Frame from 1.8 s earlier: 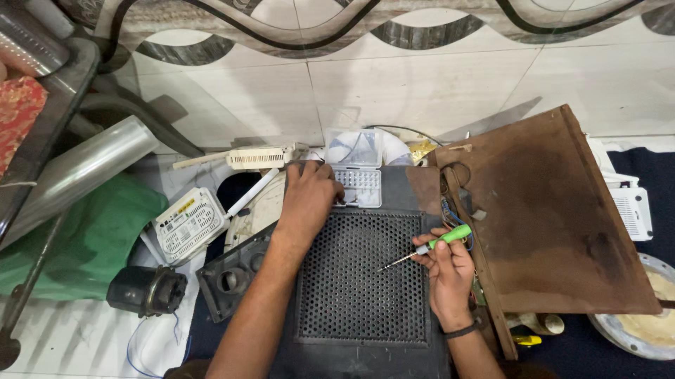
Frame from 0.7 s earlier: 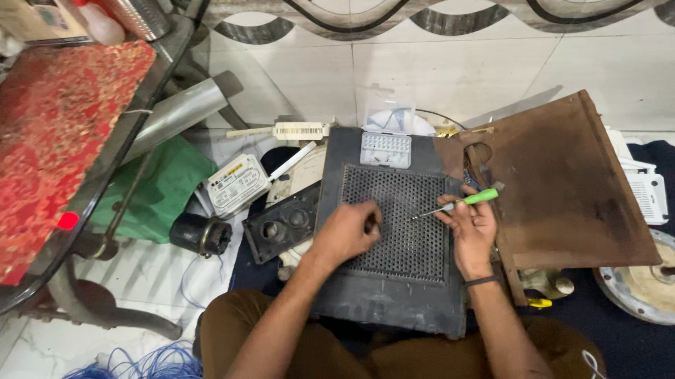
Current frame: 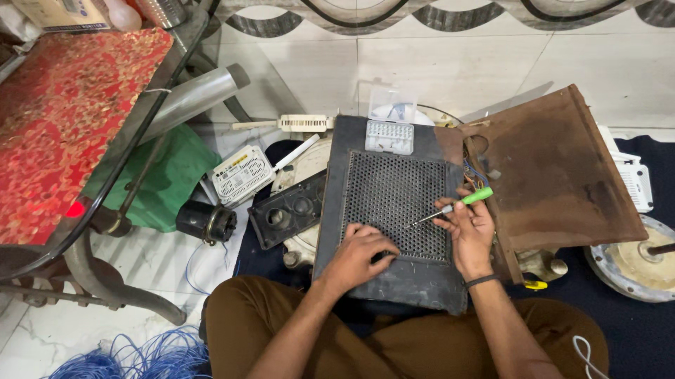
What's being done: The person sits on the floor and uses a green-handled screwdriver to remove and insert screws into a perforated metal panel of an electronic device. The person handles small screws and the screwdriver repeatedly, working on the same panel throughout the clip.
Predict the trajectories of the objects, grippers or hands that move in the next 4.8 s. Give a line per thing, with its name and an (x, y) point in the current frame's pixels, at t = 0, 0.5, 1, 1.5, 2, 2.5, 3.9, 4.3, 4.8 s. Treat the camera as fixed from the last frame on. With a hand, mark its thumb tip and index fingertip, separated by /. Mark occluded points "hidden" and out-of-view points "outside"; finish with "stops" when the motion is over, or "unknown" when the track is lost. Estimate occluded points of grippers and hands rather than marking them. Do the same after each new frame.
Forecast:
green-handled screwdriver: (449, 210) (452, 206) (452, 207) (451, 210) (433, 223) (426, 226) (418, 238) (418, 238) (413, 245)
right hand: (459, 203)/(458, 191) (460, 202)/(460, 191) (460, 202)/(460, 190) (461, 204)/(460, 191) (435, 219)/(433, 206) (422, 231)/(418, 214) (409, 247)/(412, 236) (408, 247)/(411, 236) (401, 255)/(404, 241)

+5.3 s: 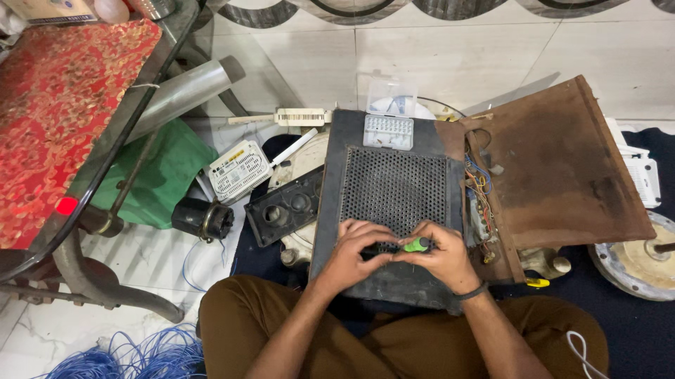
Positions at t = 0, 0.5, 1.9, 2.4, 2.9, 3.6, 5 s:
green-handled screwdriver: (412, 246) (413, 243) (415, 231) (420, 234) (405, 230) (400, 228) (396, 239)
left hand: (392, 260)/(394, 244) (400, 254)/(400, 244) (403, 252)/(401, 240) (400, 249)/(401, 242) (395, 246)/(400, 236) (395, 250)/(398, 239) (394, 254)/(391, 244)
right hand: (398, 257)/(414, 244) (399, 257)/(415, 242) (407, 243)/(406, 231) (399, 239)/(420, 234) (403, 240)/(401, 230) (401, 243)/(395, 222) (391, 250)/(403, 236)

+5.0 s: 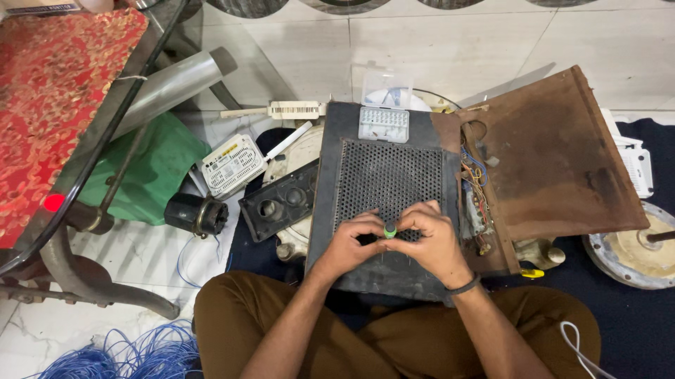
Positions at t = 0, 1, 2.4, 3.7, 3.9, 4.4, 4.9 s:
left hand: (388, 248)/(385, 237) (392, 243)/(386, 229) (388, 241)/(390, 231) (390, 246)/(388, 230) (391, 244)/(391, 229) (391, 248)/(386, 230) (391, 243)/(395, 228)
right hand: (385, 244)/(397, 229) (385, 240)/(393, 221) (397, 239)/(392, 228) (387, 242)/(383, 226) (393, 241)/(379, 223) (393, 239)/(379, 233) (391, 243)/(389, 228)

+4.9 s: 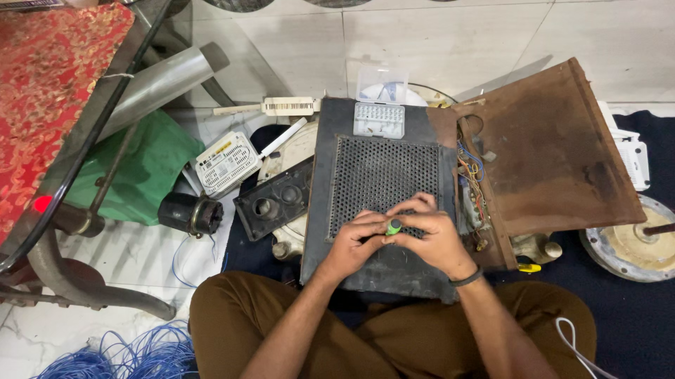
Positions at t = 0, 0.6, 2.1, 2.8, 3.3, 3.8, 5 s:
green-handled screwdriver: (392, 230) (390, 231) (389, 231) (390, 226) (392, 221) (433, 201) (450, 196)
left hand: (389, 241)/(393, 226) (392, 243)/(384, 232) (396, 242)/(384, 231) (393, 239)/(387, 225) (391, 242)/(386, 227) (399, 240)/(399, 222) (399, 173)/(390, 145)
right hand: (389, 241)/(387, 226) (388, 243)/(382, 235) (390, 241)/(376, 230) (387, 238)/(384, 223) (388, 232)/(383, 222) (434, 193)/(425, 196) (432, 191)/(432, 178)

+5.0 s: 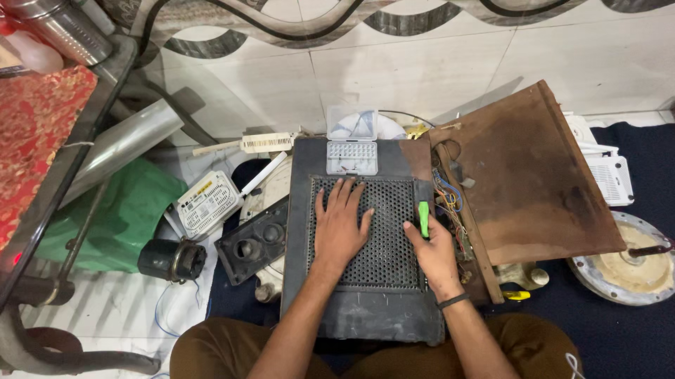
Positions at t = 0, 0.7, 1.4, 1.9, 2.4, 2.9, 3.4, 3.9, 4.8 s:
green-handled screwdriver: (425, 230) (424, 230) (427, 226) (426, 226) (427, 223) (467, 175) (467, 164) (473, 160) (467, 164)
small metal screw: hidden hidden hidden hidden (374, 157) (424, 170) (419, 177) stops
left hand: (371, 211)/(360, 184) (362, 200)/(354, 177) (340, 164)/(344, 166) (339, 164)/(339, 167) (369, 162)/(367, 155) (416, 174)/(423, 165) (417, 177)/(418, 173) (417, 182)/(419, 168) (417, 181)/(420, 163)
right hand: (406, 226)/(407, 211) (406, 225)/(411, 210) (411, 219)/(413, 208) (409, 219)/(412, 210) (411, 217)/(413, 209) (474, 158)/(457, 155) (468, 155)/(454, 152) (473, 150)/(462, 150) (455, 157)/(454, 154)

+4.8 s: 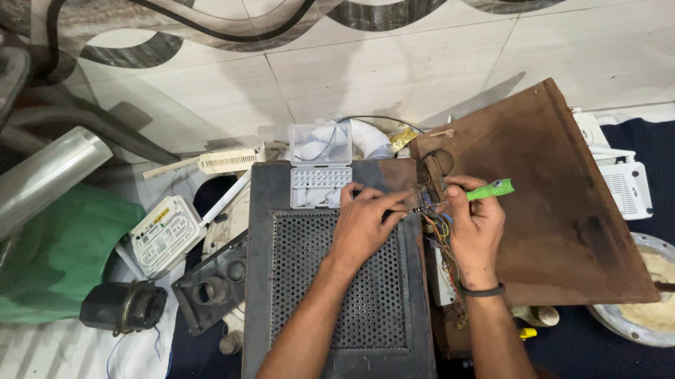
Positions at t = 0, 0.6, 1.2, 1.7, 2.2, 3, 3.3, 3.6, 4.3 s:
green-handled screwdriver: (465, 197) (457, 198) (453, 198) (450, 196) (443, 197) (435, 199) (431, 199) (423, 189) (425, 193)
left hand: (406, 216)/(408, 193) (403, 216)/(410, 191) (400, 216)/(408, 192) (380, 210)/(393, 171) (382, 209)/(397, 178) (388, 213)/(401, 183) (405, 213)/(408, 203) (402, 209)/(403, 203) (401, 210)/(408, 200)
right hand: (450, 188)/(449, 182) (442, 192)/(440, 182) (438, 191)/(436, 184) (435, 193)/(435, 186) (424, 196)/(427, 187) (413, 200)/(418, 189) (411, 201)/(415, 191) (417, 199)/(417, 176) (410, 199)/(419, 189)

